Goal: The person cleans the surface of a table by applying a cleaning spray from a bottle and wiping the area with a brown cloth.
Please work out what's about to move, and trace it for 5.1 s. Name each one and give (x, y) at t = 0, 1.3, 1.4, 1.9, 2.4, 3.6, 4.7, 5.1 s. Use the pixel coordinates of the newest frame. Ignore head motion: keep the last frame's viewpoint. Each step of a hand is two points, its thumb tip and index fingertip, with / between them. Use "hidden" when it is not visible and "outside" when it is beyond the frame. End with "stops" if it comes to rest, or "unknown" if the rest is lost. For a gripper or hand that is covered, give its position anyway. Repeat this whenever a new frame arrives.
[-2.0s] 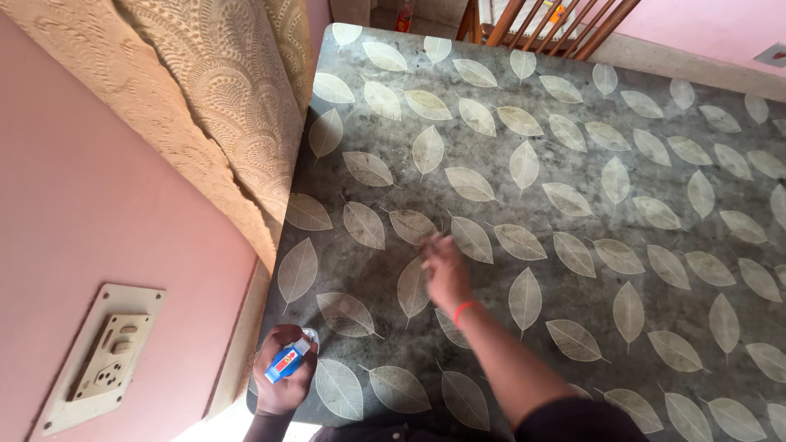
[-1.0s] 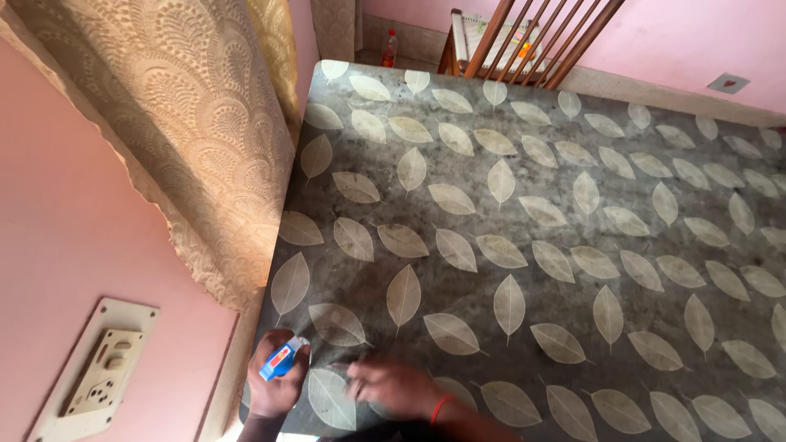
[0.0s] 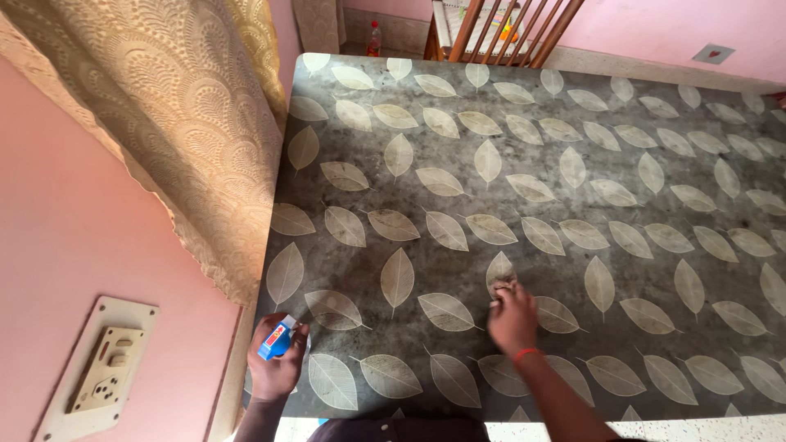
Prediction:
spray bottle with blue trigger head: (281, 336) (323, 328) (318, 322) (309, 319) stops
small brown cloth: (501, 286) (388, 365) (432, 357) (425, 359) (555, 345) (488, 336) (514, 330) (470, 330)
left hand: (305, 328)/(293, 322) (338, 329)/(338, 315) (337, 322)/(334, 307) (331, 318)/(326, 309) stops
right hand: (495, 302)/(498, 289) (397, 387)/(396, 385) (430, 373)/(434, 376) (428, 370)/(426, 369) (549, 345)/(555, 345) (491, 349)/(490, 354) (513, 335)/(513, 334) (473, 330)/(471, 337)

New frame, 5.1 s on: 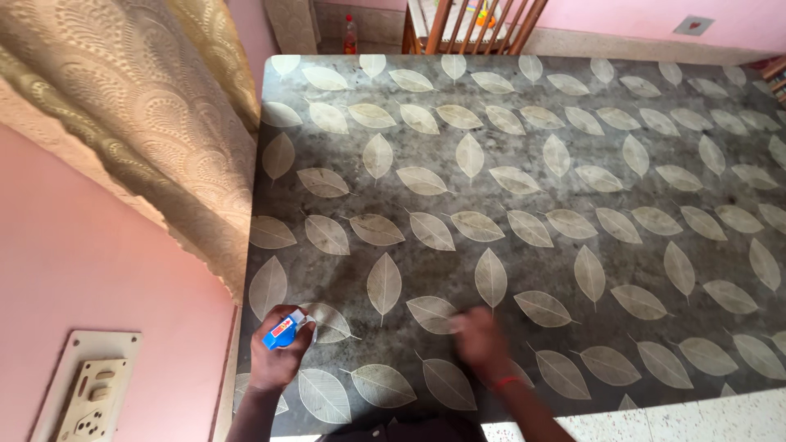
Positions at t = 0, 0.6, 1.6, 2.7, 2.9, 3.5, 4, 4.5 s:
spray bottle with blue trigger head: (287, 329) (283, 330) (280, 328) (486, 308) (517, 302) (531, 301) (533, 301) (527, 305)
small brown cloth: (458, 322) (398, 351) (484, 329) (629, 298) (548, 312) (614, 288) (676, 277) (635, 294)
left hand: (312, 325)/(304, 316) (309, 327)/(301, 316) (306, 321)/(296, 314) (499, 304)/(491, 297) (533, 298)/(524, 293) (549, 299)/(537, 291) (555, 300)/(540, 293) (549, 302)/(534, 294)
right hand: (460, 322)/(460, 329) (404, 365)/(404, 364) (487, 328)/(483, 332) (622, 302)/(623, 297) (555, 324)/(549, 324) (609, 296)/(607, 289) (672, 283)/(675, 277) (635, 295)/(629, 295)

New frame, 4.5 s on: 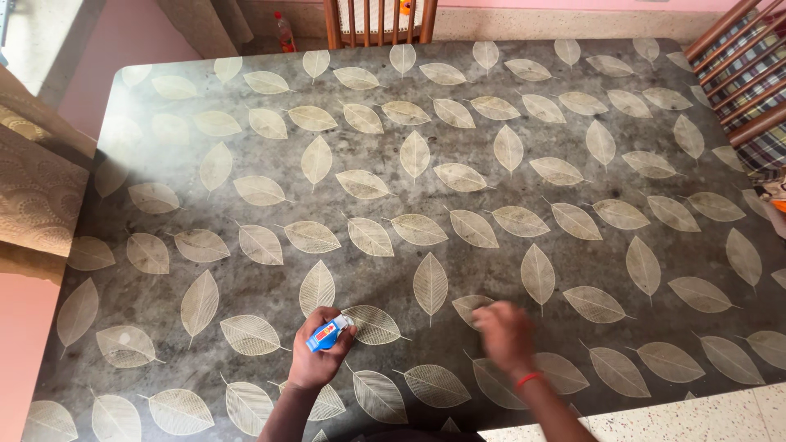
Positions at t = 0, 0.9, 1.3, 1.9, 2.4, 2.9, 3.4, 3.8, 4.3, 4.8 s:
small brown cloth: (483, 314) (562, 298) (410, 345) (479, 322) (565, 310) (442, 333) (452, 324) (544, 297) (417, 343) (456, 300)
right hand: (481, 316)/(478, 315) (553, 302)/(555, 296) (420, 358)/(417, 358) (474, 332)/(474, 326) (557, 311)/(562, 306) (445, 340)/(439, 339) (453, 331)/(450, 327) (540, 296)/(541, 289) (421, 350)/(413, 350) (455, 316)/(450, 307)

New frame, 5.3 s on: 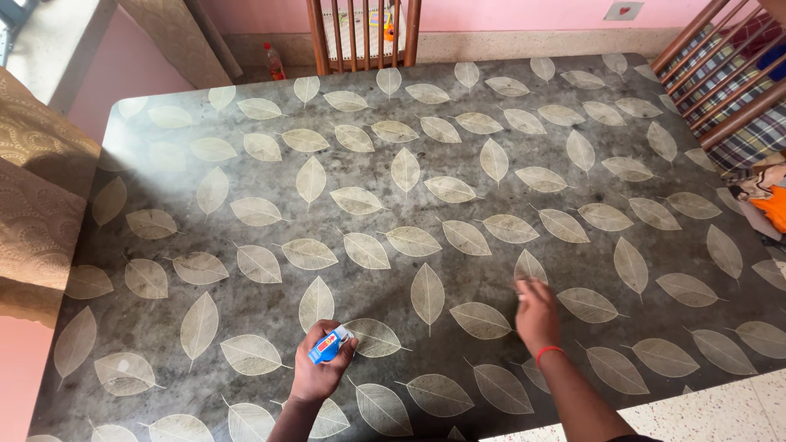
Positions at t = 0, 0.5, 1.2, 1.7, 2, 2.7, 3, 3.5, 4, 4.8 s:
spray bottle with blue trigger head: (329, 345) (330, 345) (328, 343) (327, 345) (328, 344) (327, 344) (325, 357) (291, 344) (291, 315) (293, 308)
small brown cloth: (526, 282) (406, 338) (388, 347) (496, 299) (396, 344) (387, 347) (489, 297) (474, 284) (452, 241) (486, 207)
left hand: (355, 342)/(342, 335) (357, 342)/(342, 333) (356, 340)/(341, 331) (353, 341)/(341, 334) (354, 341)/(341, 334) (352, 341)/(340, 332) (349, 361)/(335, 336) (310, 345)/(303, 331) (315, 305)/(307, 298) (315, 297)/(306, 293)
right hand: (524, 292)/(519, 278) (409, 349)/(402, 341) (405, 363)/(392, 354) (498, 309)/(489, 298) (403, 359)/(396, 354) (399, 361)/(391, 355) (494, 315)/(483, 303) (475, 296)/(468, 285) (454, 249)/(447, 252) (486, 215)/(478, 210)

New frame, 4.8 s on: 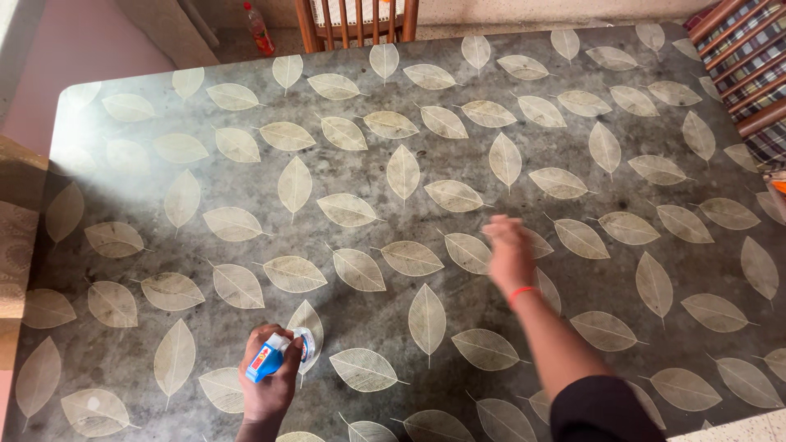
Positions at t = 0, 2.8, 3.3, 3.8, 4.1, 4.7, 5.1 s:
spray bottle with blue trigger head: (273, 356) (276, 350) (274, 350) (275, 350) (278, 351) (217, 405) (139, 435)
small brown cloth: (495, 226) (373, 316) (512, 252) (466, 250) (487, 261) (441, 320) (464, 303)
left hand: (298, 342)/(288, 337) (300, 339)/(287, 332) (300, 339)/(286, 334) (301, 340)/(287, 333) (303, 340)/(289, 335) (240, 403)/(231, 392) (169, 427)/(164, 417)
right hand: (495, 235)/(486, 229) (383, 334)/(370, 325) (515, 264)/(504, 249) (474, 262)/(463, 255) (490, 270)/(479, 263) (449, 345)/(437, 325) (459, 315)/(465, 294)

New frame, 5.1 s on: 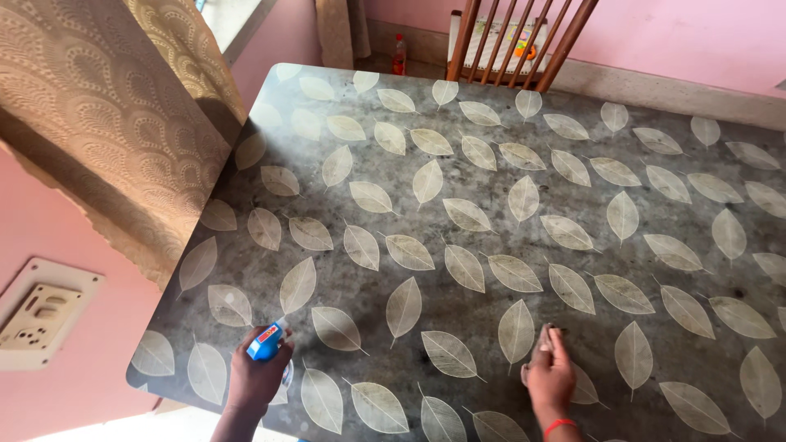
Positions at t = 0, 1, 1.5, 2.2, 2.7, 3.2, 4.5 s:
spray bottle with blue trigger head: (268, 344) (281, 273) (283, 272) (286, 277) (290, 283) (280, 304) (327, 374)
small brown cloth: (547, 338) (437, 241) (372, 254) (329, 320) (411, 312) (502, 364) (540, 408)
left hand: (289, 346)/(286, 337) (300, 269)/(296, 259) (304, 267)/(298, 258) (306, 273)/(299, 265) (307, 284)/(301, 275) (302, 304)/(296, 294) (355, 373)/(346, 363)
right hand: (539, 347)/(548, 330) (441, 257)/(429, 251) (386, 261)/(373, 262) (332, 331)/(332, 320) (410, 322)/(406, 314) (489, 365)/(488, 360) (535, 422)/(526, 409)

